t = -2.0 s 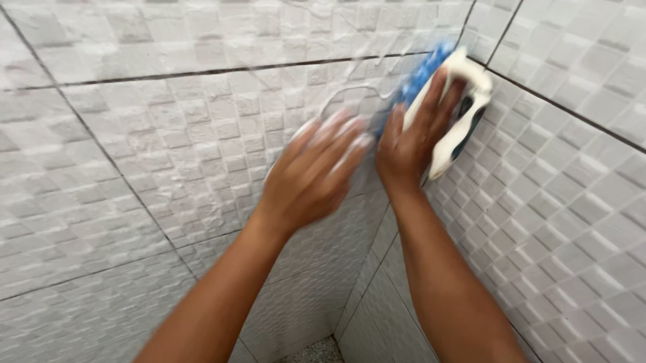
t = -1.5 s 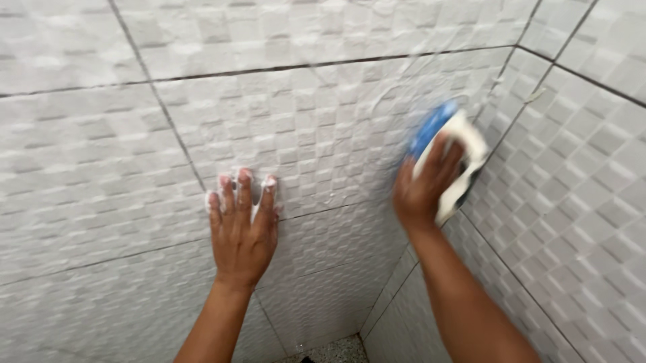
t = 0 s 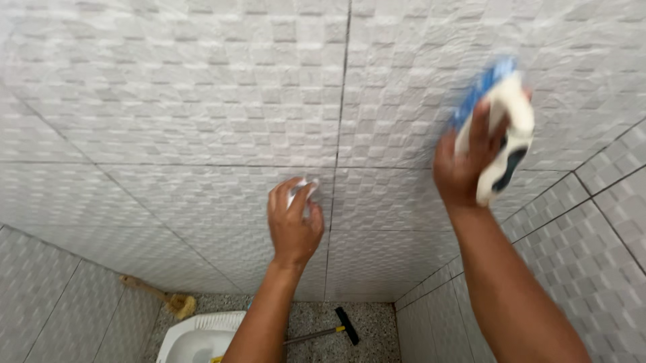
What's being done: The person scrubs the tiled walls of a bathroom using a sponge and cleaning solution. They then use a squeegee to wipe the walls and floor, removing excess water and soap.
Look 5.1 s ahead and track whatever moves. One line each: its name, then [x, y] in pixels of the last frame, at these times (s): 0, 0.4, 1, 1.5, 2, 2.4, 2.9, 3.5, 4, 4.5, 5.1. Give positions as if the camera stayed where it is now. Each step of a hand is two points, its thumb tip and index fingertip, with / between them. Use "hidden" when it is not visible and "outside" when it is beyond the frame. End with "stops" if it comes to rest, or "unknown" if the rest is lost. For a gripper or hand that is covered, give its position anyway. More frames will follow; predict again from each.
white scrub brush with blue bristles: [495, 125] [338, 214] [342, 226] [398, 207] [472, 209] [460, 215] [473, 215] [484, 229] [453, 237] [478, 227] [543, 232]
left hand: [311, 202]/[313, 184] [314, 225]/[313, 203] [338, 243]/[337, 226] [333, 215]/[325, 193] [377, 196]/[362, 169] [376, 233]/[381, 211] [372, 201]/[352, 176] [358, 241]/[361, 214] [362, 239]/[373, 213] [413, 217]/[445, 196] [416, 245]/[438, 218]
right hand: [441, 134]/[471, 112] [328, 225]/[325, 210] [330, 226]/[335, 214] [383, 201]/[398, 193] [429, 210]/[450, 202] [430, 206]/[453, 197] [438, 206]/[464, 198] [438, 219]/[468, 211] [453, 217]/[491, 211] [452, 215]/[483, 206] [510, 210]/[569, 208]

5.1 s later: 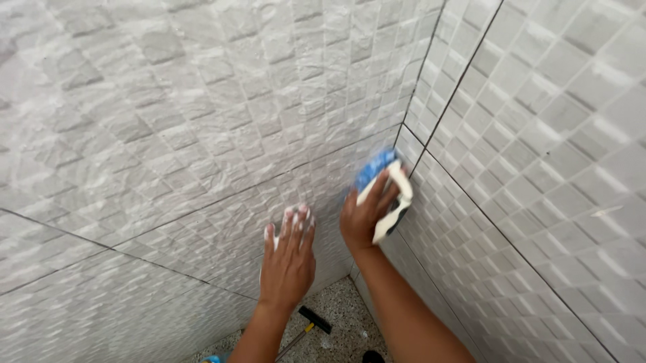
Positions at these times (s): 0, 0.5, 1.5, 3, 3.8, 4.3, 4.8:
white scrub brush with blue bristles: [386, 190] [384, 197] [375, 211] [337, 194] [247, 274] [195, 250] [197, 229]
left hand: [305, 250]/[310, 217] [310, 246]/[310, 207] [310, 251]/[310, 214] [243, 268]/[226, 242] [215, 299]/[187, 269] [186, 314]/[148, 300] [175, 317]/[138, 302]
right hand: [359, 180]/[388, 163] [366, 185]/[383, 165] [355, 199]/[367, 178] [315, 195]/[338, 180] [245, 267]/[233, 258] [198, 255]/[179, 236] [203, 252]/[178, 240]

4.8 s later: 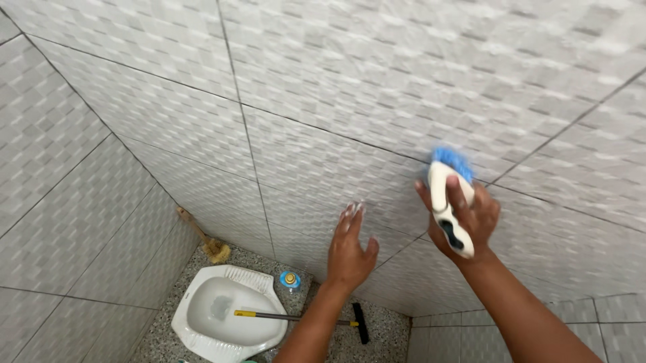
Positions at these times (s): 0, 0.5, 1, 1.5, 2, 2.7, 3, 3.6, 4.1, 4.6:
white scrub brush with blue bristles: [450, 196] [397, 228] [338, 196] [364, 151] [319, 194] [294, 156] [278, 177] [275, 143] [314, 175] [276, 146]
left hand: [374, 237]/[361, 203] [332, 245]/[320, 221] [349, 224]/[335, 206] [367, 144]/[338, 131] [299, 186]/[297, 178] [314, 155]/[290, 154] [289, 156]/[279, 169] [282, 124]/[259, 121] [320, 160]/[300, 151] [291, 126]/[261, 119]
right hand: [426, 213]/[435, 192] [394, 243]/[386, 222] [343, 212]/[321, 198] [375, 169]/[362, 144] [341, 208]/[326, 200] [340, 164]/[321, 142] [357, 210]/[340, 201] [387, 189]/[381, 182] [363, 207]/[351, 197] [375, 194]/[370, 188]

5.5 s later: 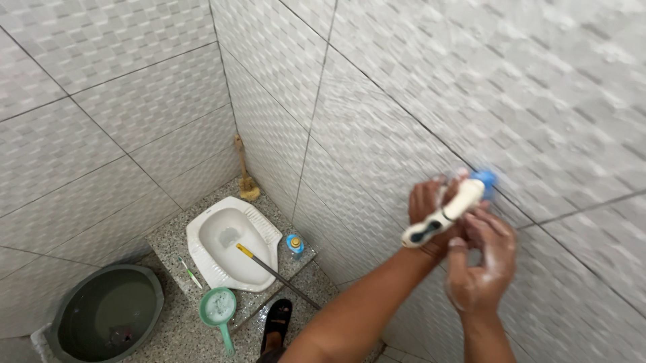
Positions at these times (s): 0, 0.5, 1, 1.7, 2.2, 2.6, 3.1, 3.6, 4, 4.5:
white scrub brush with blue bristles: [454, 207] [324, 130] [354, 179] [464, 276] [382, 201] [325, 166] [384, 210] [479, 272] [524, 269] [512, 222]
left hand: [478, 201]/[461, 172] [344, 122]/[321, 106] [376, 178]/[358, 161] [492, 281]/[469, 245] [405, 199]/[383, 176] [344, 156]/[320, 145] [403, 202]/[376, 184] [515, 263]/[495, 229] [556, 265]/[540, 229] [539, 218]/[526, 181]
right hand: [459, 242]/[466, 222] [396, 223]/[394, 206] [397, 239]/[395, 227] [481, 297]/[478, 286] [409, 270]/[408, 239] [382, 254]/[376, 230] [408, 258]/[404, 249] [481, 287]/[487, 275] [532, 293]/[543, 279] [493, 263]/[514, 249]

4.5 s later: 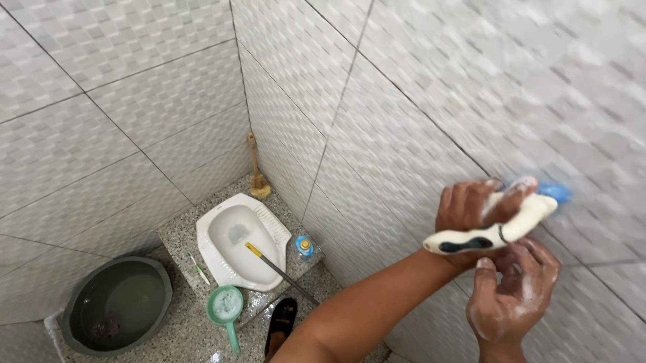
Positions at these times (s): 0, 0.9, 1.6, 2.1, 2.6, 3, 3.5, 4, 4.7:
white scrub brush with blue bristles: [507, 221] [334, 176] [471, 264] [369, 157] [313, 155] [370, 192] [482, 265] [368, 134] [541, 341]
left hand: [534, 218]/[521, 180] [354, 159]/[334, 159] [493, 263]/[475, 230] [396, 151]/[365, 129] [336, 146]/[310, 137] [386, 189]/[362, 170] [504, 246]/[493, 226] [409, 125]/[393, 119] [561, 320]/[571, 309]
right hand: [487, 262]/[508, 248] [388, 237]/[387, 219] [481, 275]/[480, 269] [416, 258]/[416, 246] [372, 240]/[369, 229] [396, 250]/[395, 241] [470, 296]/[475, 292] [439, 287]/[440, 280] outside

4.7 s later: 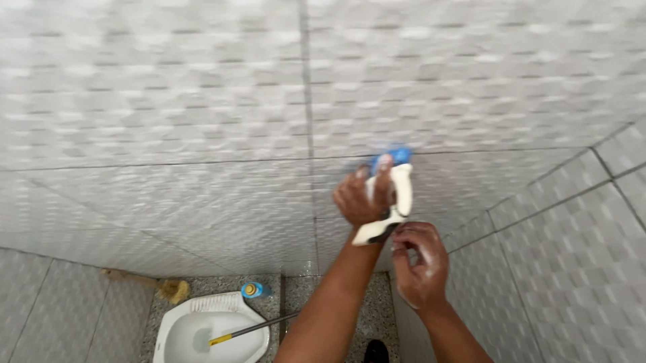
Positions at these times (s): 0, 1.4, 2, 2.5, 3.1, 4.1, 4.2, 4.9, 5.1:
white scrub brush with blue bristles: [391, 194] [428, 235] [388, 225] [323, 180] [188, 167] [255, 196] [310, 194] [431, 208] [375, 229]
left hand: [389, 165]/[381, 156] [436, 222]/[466, 217] [407, 214]/[427, 202] [335, 174]/[340, 155] [212, 151]/[158, 148] [282, 177]/[244, 177] [322, 176]/[289, 173] [453, 194]/[423, 173] [387, 219]/[380, 213]
right hand: [397, 244]/[397, 237] [514, 262]/[519, 259] [419, 235]/[421, 228] [347, 220]/[345, 204] [305, 225]/[298, 207] [346, 238]/[342, 219] [363, 239]/[360, 222] [483, 236]/[492, 229] [446, 225]/[448, 216]

